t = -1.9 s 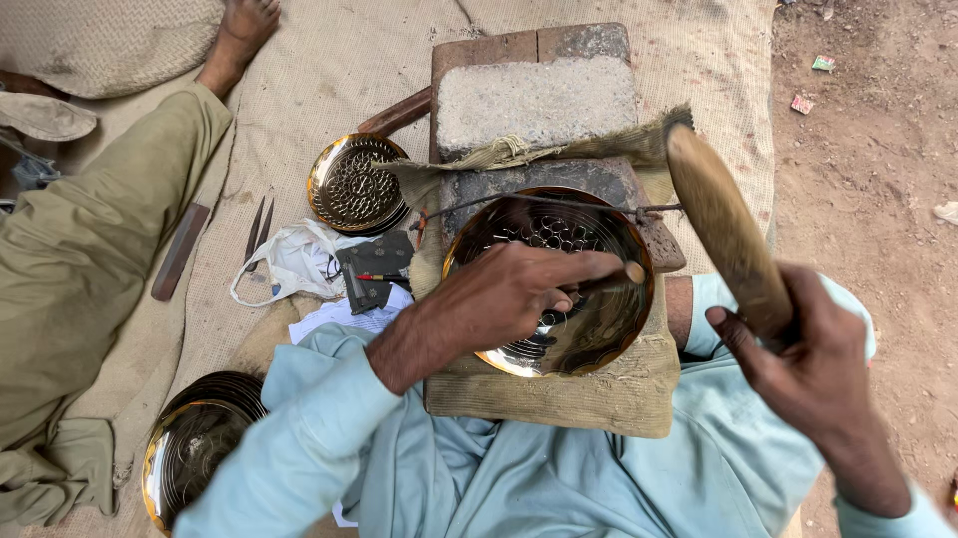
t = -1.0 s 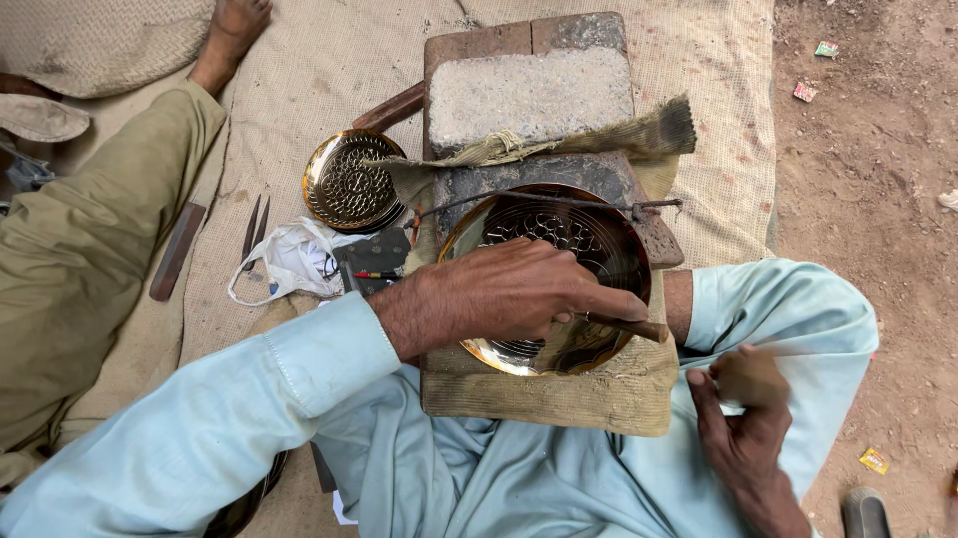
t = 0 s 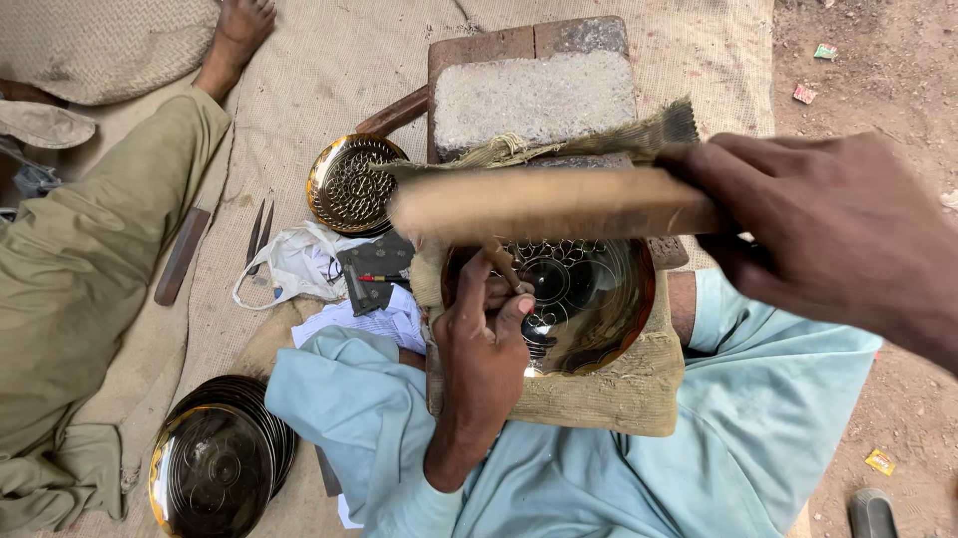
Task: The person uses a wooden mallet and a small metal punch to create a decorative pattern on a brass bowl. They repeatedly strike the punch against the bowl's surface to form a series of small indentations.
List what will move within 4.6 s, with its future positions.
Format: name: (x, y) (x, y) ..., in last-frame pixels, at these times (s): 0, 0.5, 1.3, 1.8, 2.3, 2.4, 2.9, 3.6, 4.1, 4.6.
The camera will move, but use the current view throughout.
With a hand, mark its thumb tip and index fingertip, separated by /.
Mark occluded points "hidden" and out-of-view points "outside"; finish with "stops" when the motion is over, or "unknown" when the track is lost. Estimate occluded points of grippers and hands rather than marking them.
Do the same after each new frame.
wooden mallet: (576, 205) (636, 214) (717, 284) (567, 209) (664, 233) (650, 234) (769, 356) (712, 202) (535, 213) (560, 229)
small metal punch: (504, 266) (553, 265) (523, 250) (500, 272) (544, 263) (554, 267) (616, 313) (567, 257) (493, 278) (493, 286)
left hand: (529, 296)/(502, 248) (544, 296)/(547, 246) (539, 289)/(539, 230) (525, 288)/(487, 247) (529, 292)/(537, 233) (521, 299)/(550, 238) (539, 318)/(626, 293) (528, 287)/(565, 233) (519, 298)/(487, 260) (520, 299)/(488, 270)
right hand: (703, 239)/(682, 162) (736, 248)/(745, 193) (717, 328)/(744, 305) (702, 226)/(691, 161) (727, 271)/(742, 214) (740, 292)/(753, 239) (708, 353)/(740, 340) (723, 255)/(749, 211) (677, 230)/(657, 168) (675, 232)/(645, 177)

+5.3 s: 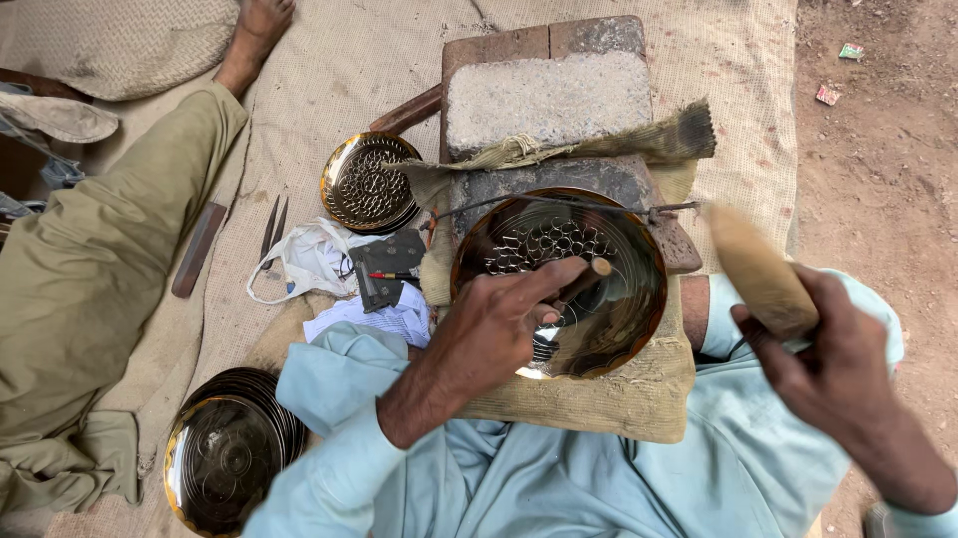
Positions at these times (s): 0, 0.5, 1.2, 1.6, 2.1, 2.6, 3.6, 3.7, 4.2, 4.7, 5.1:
wooden mallet: (763, 278) (737, 396) (751, 334) (591, 255) (568, 227) (635, 221) (721, 404) (725, 398) (747, 332) (517, 197) (544, 247)
small metal punch: (584, 281) (620, 350) (507, 269) (487, 309) (496, 300) (542, 277) (629, 343) (632, 349) (529, 257) (485, 302) (517, 303)
left hand: (536, 306)/(587, 253) (548, 338)/(643, 340) (524, 300)/(527, 260) (518, 312)/(471, 297) (523, 308)/(489, 286) (542, 315)/(540, 262) (569, 351)/(646, 329) (559, 348)/(649, 331) (538, 300)/(542, 242) (529, 320)/(484, 301) (540, 325)/(508, 279)
right hand: (742, 326)/(764, 280) (704, 362)/(724, 353) (736, 332)/(784, 306) (717, 256)/(687, 185) (652, 238)/(600, 171) (738, 282)/(739, 231) (695, 463)/(743, 426) (707, 455)/(757, 422) (746, 400)/(776, 346) (671, 257)/(638, 172) (688, 256)/(668, 190)

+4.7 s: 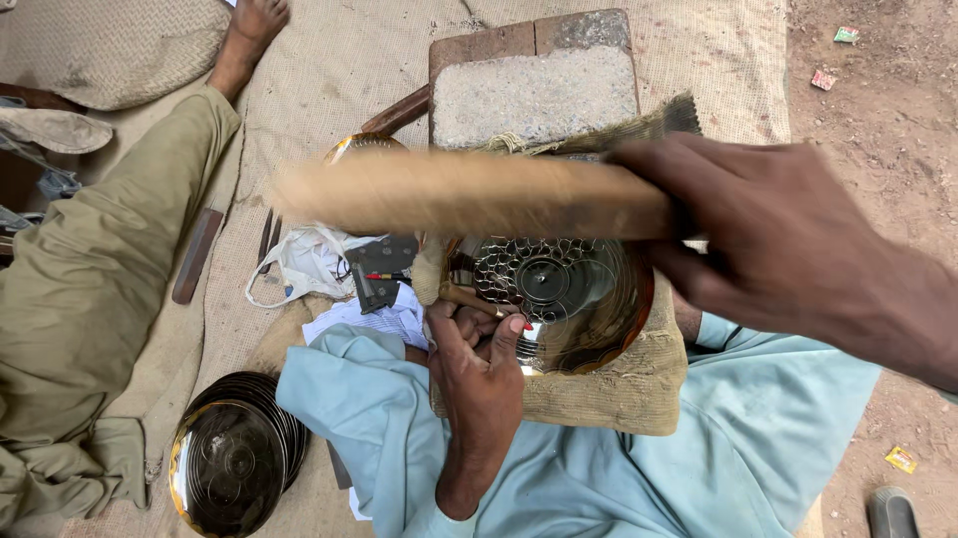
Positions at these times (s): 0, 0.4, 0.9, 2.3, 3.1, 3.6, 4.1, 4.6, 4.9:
wooden mallet: (501, 194) (531, 243) (679, 291) (807, 288) (512, 222) (600, 235) (725, 315) (734, 344) (810, 332)
small metal punch: (476, 300) (509, 300) (582, 306) (619, 305) (485, 304) (526, 301) (612, 311) (633, 333) (629, 323)
left hand: (521, 317)/(475, 299) (533, 321)/(499, 276) (549, 330)/(592, 276) (576, 335)/(624, 288) (531, 318)/(488, 298) (540, 321)/(517, 273) (576, 344)/(617, 288) (584, 347)/(657, 316) (586, 339)/(650, 306)
right hand: (659, 248)/(622, 164) (676, 247)/(653, 180) (745, 354)/(761, 304) (749, 350)/(773, 299) (645, 242)/(614, 169) (725, 230)/(696, 181) (757, 369)/(777, 334) (744, 393)/(778, 360) (759, 350)/(797, 317)

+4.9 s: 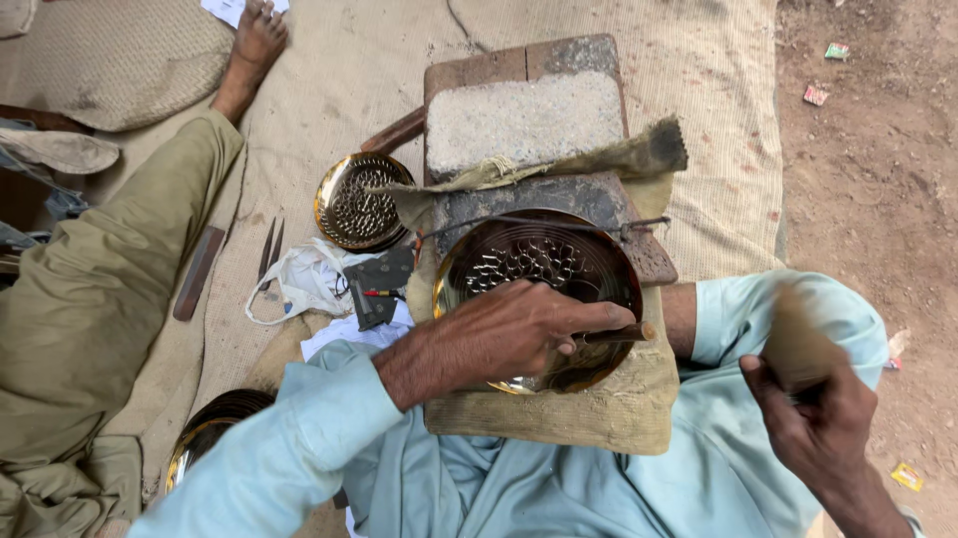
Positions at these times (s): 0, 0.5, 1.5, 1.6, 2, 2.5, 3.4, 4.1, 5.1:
wooden mallet: (801, 344) (642, 223) (578, 248) (542, 206) (705, 248) (719, 356) (687, 291) (577, 243) (550, 220)
small metal punch: (617, 333) (557, 292) (518, 316) (509, 300) (568, 299) (613, 336) (571, 320) (526, 303) (523, 294)
left hand: (575, 349)/(637, 317) (542, 329)/(555, 274) (538, 329)/(505, 287) (542, 330)/(514, 287) (554, 338)/(571, 278) (579, 349)/(637, 306) (556, 329)/(594, 284) (546, 324)/(522, 282) (551, 323)/(520, 274)
right hand: (750, 361)/(788, 328) (733, 294)/(718, 228) (687, 238)/(628, 185) (724, 238)/(688, 202) (764, 321)/(760, 269) (747, 397)/(764, 364) (773, 298)/(783, 255) (698, 232)/(669, 189) (707, 236)/(692, 200)

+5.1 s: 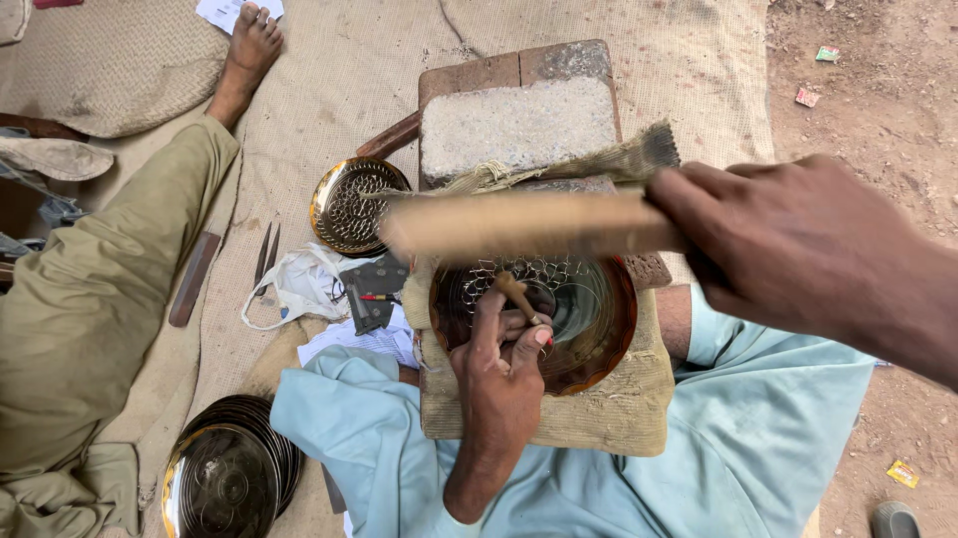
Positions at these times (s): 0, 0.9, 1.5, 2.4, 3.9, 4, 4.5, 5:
wooden mallet: (546, 224) (737, 326) (735, 332) (507, 258) (636, 218) (667, 235) (770, 328) (615, 216)
small metal punch: (519, 299) (622, 322) (625, 327) (504, 312) (538, 280) (579, 296) (628, 330) (556, 281)
left hand: (548, 328)/(516, 279) (567, 330)/(640, 299) (546, 339)/(634, 308) (530, 323)/(503, 300) (537, 308)/(547, 259) (539, 315)/(592, 272) (547, 330)/(637, 310) (530, 316)/(554, 262)
right hand: (704, 239)/(689, 204) (742, 365)/(773, 338) (742, 332)/(777, 301) (643, 243)/(595, 174) (698, 283)/(712, 223) (698, 309)/(721, 253) (727, 329)/(760, 298) (720, 263)/(715, 205)

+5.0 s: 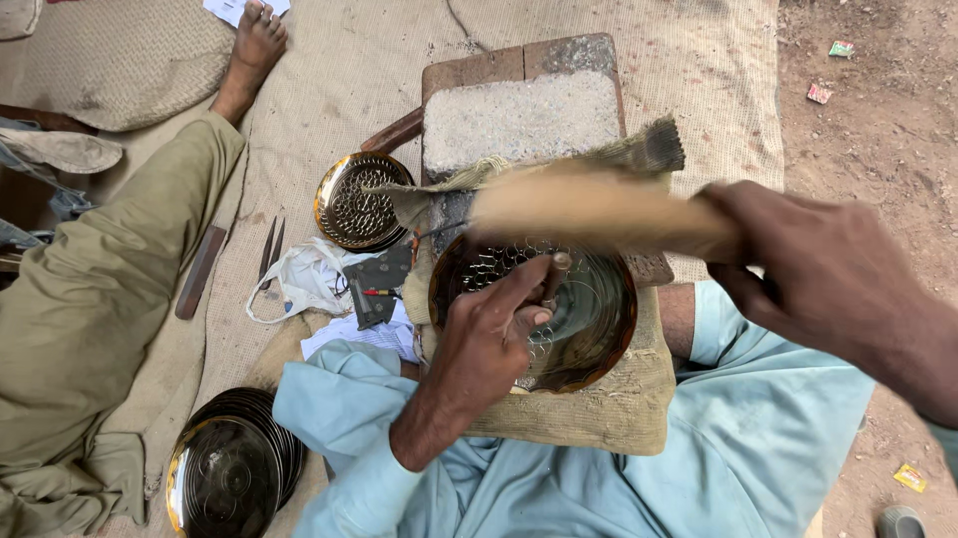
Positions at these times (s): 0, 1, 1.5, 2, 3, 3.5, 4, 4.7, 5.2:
wooden mallet: (614, 214) (540, 260) (600, 234) (722, 303) (590, 236) (571, 244) (579, 207) (672, 227) (734, 326)
small metal punch: (554, 279) (495, 309) (528, 283) (584, 298) (526, 290) (507, 304) (532, 292) (412, 292) (416, 302)
left hand: (528, 314)/(551, 260) (515, 311)/(488, 285) (539, 313)/(529, 256) (531, 316)/(587, 270) (535, 311)/(523, 265) (530, 317)/(510, 287) (540, 320)/(531, 273) (462, 317)/(423, 275) (442, 341)/(417, 292)
right hand: (720, 261)/(714, 203) (654, 248)/(598, 193) (726, 276)/(714, 225) (740, 342)/(766, 299) (710, 241)/(682, 175) (685, 239)/(631, 179) (703, 257)/(683, 202) (727, 294)/(739, 243) (697, 398)/(717, 378)

